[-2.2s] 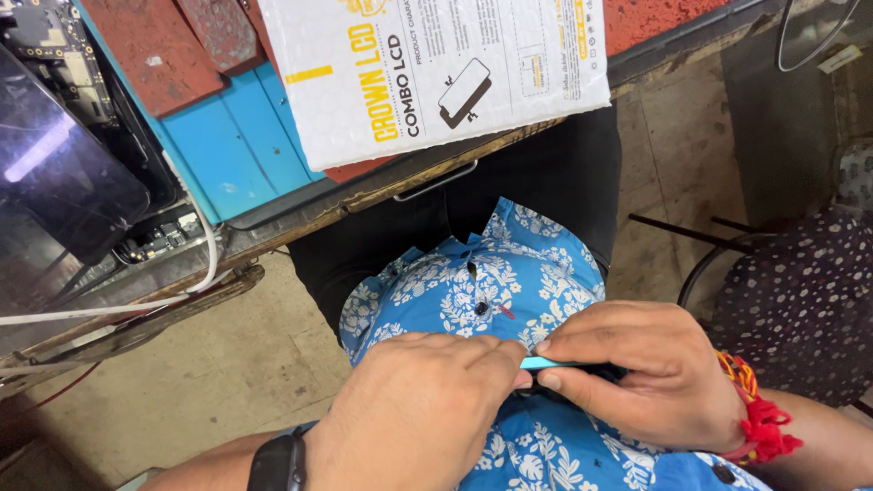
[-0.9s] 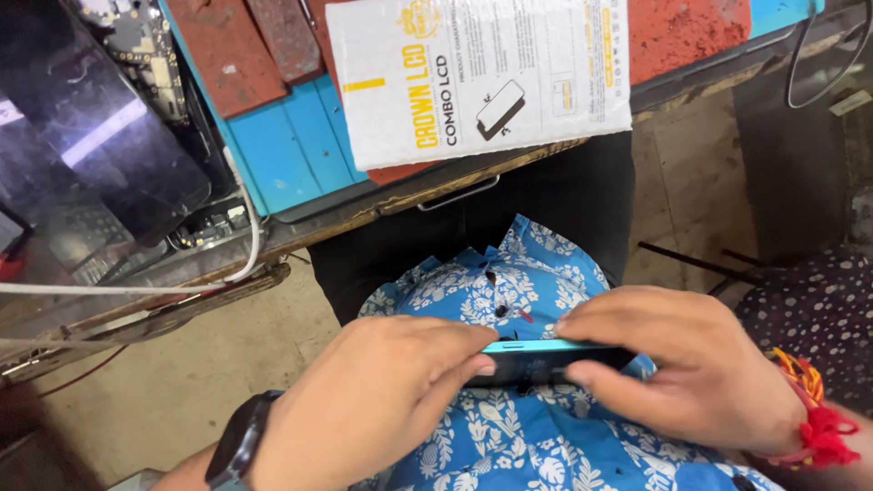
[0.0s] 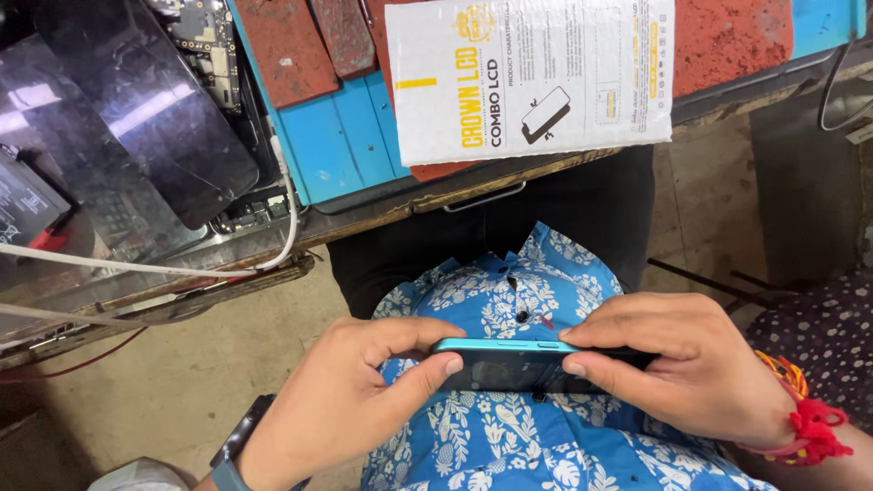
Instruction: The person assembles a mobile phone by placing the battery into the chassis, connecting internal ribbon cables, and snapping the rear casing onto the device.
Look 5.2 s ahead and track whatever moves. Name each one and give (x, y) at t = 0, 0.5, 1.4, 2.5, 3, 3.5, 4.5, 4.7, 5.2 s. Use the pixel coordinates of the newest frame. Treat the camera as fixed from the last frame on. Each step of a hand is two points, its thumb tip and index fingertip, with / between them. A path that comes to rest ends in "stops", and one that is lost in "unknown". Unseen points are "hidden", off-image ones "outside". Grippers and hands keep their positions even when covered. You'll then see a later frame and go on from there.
teal phone with open back: (529, 366) (532, 352) (585, 343) (715, 339) (691, 303) (677, 272) (636, 278) (628, 321) (596, 294)
left hand: (451, 365)/(460, 344) (450, 369)/(456, 346) (539, 367)/(533, 340) (693, 350)/(695, 306) (679, 364)/(648, 198) (568, 305)/(532, 202) (603, 261)/(601, 161) (635, 259)/(630, 114) (512, 283)/(665, 151)
right hand: (577, 372)/(570, 342) (621, 361)/(610, 323) (661, 381)/(640, 330) (723, 356)/(710, 316) (724, 313)/(727, 250) (776, 294)/(797, 269) (647, 347)/(726, 349) (682, 420)/(730, 417) (627, 398)/(626, 407)

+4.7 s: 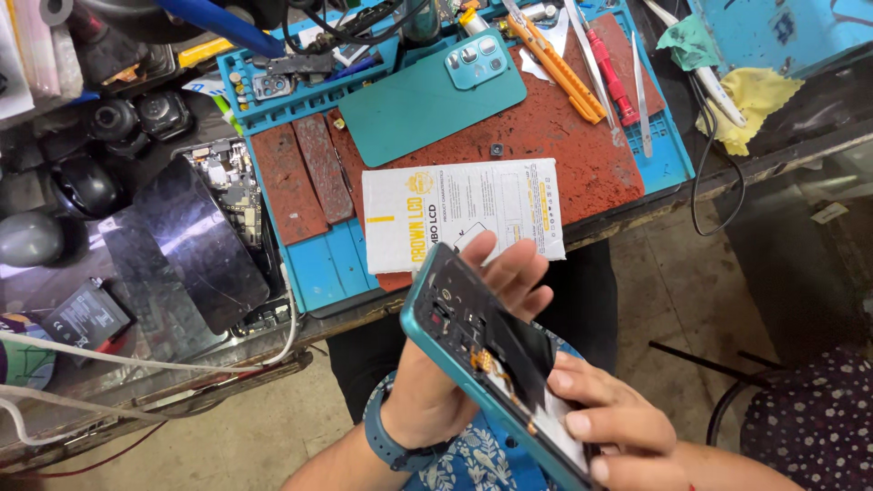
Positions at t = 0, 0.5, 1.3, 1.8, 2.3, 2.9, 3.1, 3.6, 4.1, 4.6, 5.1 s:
teal phone with open back: (507, 371) (480, 351) (491, 352) (500, 352) (517, 379) (524, 390) (523, 392) (521, 389) (521, 391) (511, 372) (501, 361)
left hand: (473, 322)/(487, 235) (381, 336)/(498, 257) (477, 333)/(527, 288) (486, 326)/(534, 293) (497, 326)/(555, 335) (509, 343)/(557, 362) (511, 342)/(561, 348) (507, 336)/(548, 344) (495, 326)/(543, 335) (491, 323)/(538, 320) (509, 356)/(535, 301)
right hand: (577, 457)/(606, 450) (535, 442)/(533, 447) (549, 363)/(537, 350) (545, 347)/(548, 331) (542, 346)/(542, 315) (538, 356)/(551, 339) (569, 338)/(566, 334) (539, 392)/(531, 373) (525, 418)/(525, 399) (542, 390)/(540, 361) (528, 414)/(529, 376)

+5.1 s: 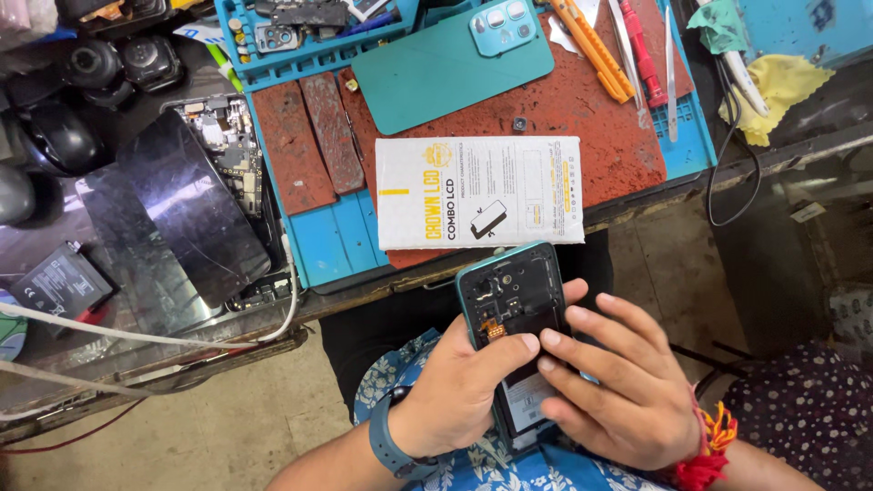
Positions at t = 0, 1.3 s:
left hand: (529, 340)/(557, 285) (428, 318)/(481, 273)
right hand: (543, 400)/(547, 361) (595, 368)/(550, 332)

